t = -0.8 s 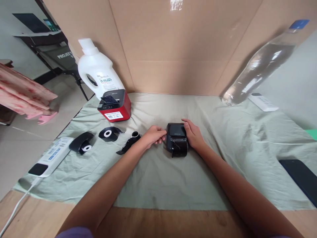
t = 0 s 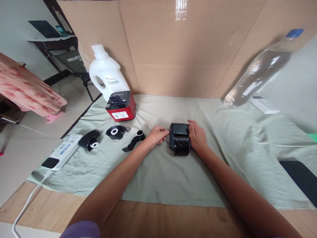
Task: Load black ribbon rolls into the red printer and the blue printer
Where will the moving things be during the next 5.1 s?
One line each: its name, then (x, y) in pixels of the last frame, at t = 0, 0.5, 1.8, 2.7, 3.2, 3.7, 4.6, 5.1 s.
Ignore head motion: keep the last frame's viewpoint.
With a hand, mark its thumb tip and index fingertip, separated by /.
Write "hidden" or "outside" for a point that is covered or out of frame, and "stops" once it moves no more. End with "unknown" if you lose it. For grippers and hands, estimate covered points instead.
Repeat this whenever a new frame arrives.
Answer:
black ribbon roll with white core: hidden hidden (178, 138) (145, 121) (98, 158) (94, 153) stops
black ribbon roll with white core: (114, 132) (114, 132) (114, 132) (114, 132) (114, 132) (114, 132) (119, 129) (183, 127)
right hand: (191, 123)/(186, 122) (200, 124)/(191, 126) (185, 127)/(182, 129) (144, 122)/(144, 118) (93, 159)/(90, 153) (114, 123)/(109, 120) (118, 124)/(115, 115) (185, 125)/(178, 119)

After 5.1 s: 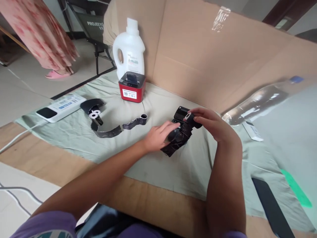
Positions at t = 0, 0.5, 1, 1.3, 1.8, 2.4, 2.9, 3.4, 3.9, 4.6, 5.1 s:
dark blue portable printer: (179, 131) (179, 132) (179, 133) (178, 132) (179, 133) (178, 133) (178, 133) (179, 130) (230, 134) (236, 135) (233, 134)
black ribbon roll with white core: (192, 119) (181, 125) (181, 128) (180, 128) (180, 130) hidden hidden hidden hidden hidden hidden
left hand: (173, 140)/(179, 125) (174, 141)/(179, 139) (173, 141)/(179, 138) (173, 141)/(179, 138) (175, 145)/(178, 144) (172, 144)/(175, 145) (172, 144)/(177, 143) (173, 138)/(177, 121) (221, 138)/(224, 123) (212, 132)/(214, 120) (127, 84)/(126, 82)
right hand: (193, 119)/(188, 113) (182, 123)/(176, 119) (181, 124)/(176, 121) (181, 122)/(179, 121) (189, 116)/(186, 111) (184, 127)/(181, 122) (181, 126)/(182, 120) (191, 127)/(185, 127) (252, 131)/(236, 134) (251, 132)/(251, 128) (152, 100)/(156, 92)

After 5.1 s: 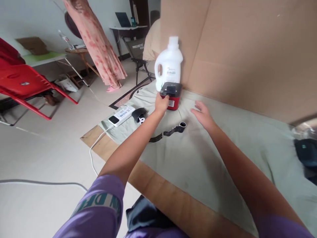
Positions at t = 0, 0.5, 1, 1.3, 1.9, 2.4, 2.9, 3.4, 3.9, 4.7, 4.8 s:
red printer with black lid: (171, 96) (174, 96) (234, 116) (241, 147) (237, 147) (237, 149) (239, 148) (241, 151) (241, 149) stops
black ribbon roll with white core: hidden hidden hidden hidden hidden hidden (245, 147) (236, 139) (255, 137) (159, 114) (158, 116)
left hand: (167, 95)/(165, 93) (166, 95)/(166, 93) (226, 122)/(220, 103) (227, 153)/(226, 134) (227, 155)/(225, 137) (227, 152)/(225, 146) (227, 153)/(231, 145) stops
right hand: (190, 109)/(193, 100) (172, 105)/(181, 93) (229, 136)/(248, 116) (242, 168)/(264, 150) (240, 170)/(266, 154) (244, 168)/(264, 152) (270, 144)/(257, 140) (235, 144)/(230, 142) (254, 137)/(262, 140) (160, 116)/(161, 110) (158, 117)/(159, 112)

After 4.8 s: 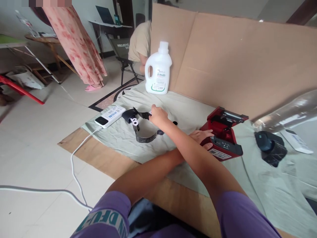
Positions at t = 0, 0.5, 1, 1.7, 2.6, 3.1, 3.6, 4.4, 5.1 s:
red printer with black lid: (223, 139) (221, 139) (221, 139) (220, 147) (223, 139) (221, 139) (224, 141) (221, 139) (219, 140)
black ribbon roll with white core: (136, 125) (136, 125) (135, 125) (205, 119) (228, 136) (219, 137) (227, 140) hidden hidden
left hand: (213, 145)/(215, 137) (212, 145)/(216, 137) (211, 144)/(215, 136) (210, 144)/(215, 136) (213, 154)/(220, 144) (214, 160)/(223, 153) (218, 155)/(231, 157) (217, 155)/(228, 157) (212, 149)/(219, 133)
right hand: (151, 117)/(152, 112) (148, 121)/(151, 114) (131, 123)/(134, 126) (208, 122)/(210, 114) (232, 135)/(222, 131) (223, 136)/(214, 134) (249, 123)/(246, 127) (237, 143)/(239, 129) (237, 143)/(237, 129)

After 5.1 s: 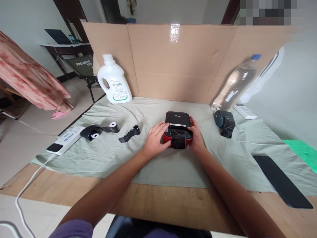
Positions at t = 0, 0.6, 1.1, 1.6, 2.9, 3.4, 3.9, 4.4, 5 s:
dark blue portable printer: (224, 121) (224, 121) (224, 121) (224, 121) (224, 121) (224, 121) (224, 121) (210, 121) (190, 121)
red printer with black lid: (178, 130) (178, 130) (177, 130) (178, 128) (123, 105) stops
thin, nearly empty black ribbon roll: (136, 130) (136, 130) (136, 130) (136, 130) (136, 130) (136, 130) (134, 129) (119, 131) (118, 132)
left hand: (170, 140)/(170, 124) (170, 140)/(170, 125) (169, 140)/(167, 126) (175, 142)/(166, 118) (112, 111)/(112, 104) (116, 126)/(117, 123) (140, 131)/(140, 131) (124, 131)/(124, 129) (161, 150)/(164, 140)
right hand: (188, 128)/(189, 115) (190, 126)/(188, 117) (189, 128)/(190, 117) (187, 138)/(188, 123) (138, 110)/(141, 101) (229, 131)/(228, 129) (241, 133)/(244, 130) unknown

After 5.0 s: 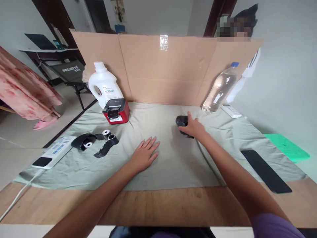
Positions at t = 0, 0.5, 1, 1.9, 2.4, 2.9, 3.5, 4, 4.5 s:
dark blue portable printer: (184, 124) (166, 129) (169, 131) stops
left hand: (158, 154)/(160, 143) (158, 156)/(159, 145) (157, 130)/(158, 125) (158, 133)/(162, 127) (158, 133)/(161, 128) (158, 134)/(161, 127) (157, 134)/(161, 127) (157, 134)/(161, 125) (162, 131)/(161, 126)
right hand: (179, 127)/(190, 113) (159, 133)/(171, 117) (178, 126)/(176, 119) (172, 131)/(173, 120) (169, 136)/(174, 119) (169, 135)/(175, 118) (172, 133)/(175, 120) (179, 129)/(175, 122) (180, 128)/(176, 124)

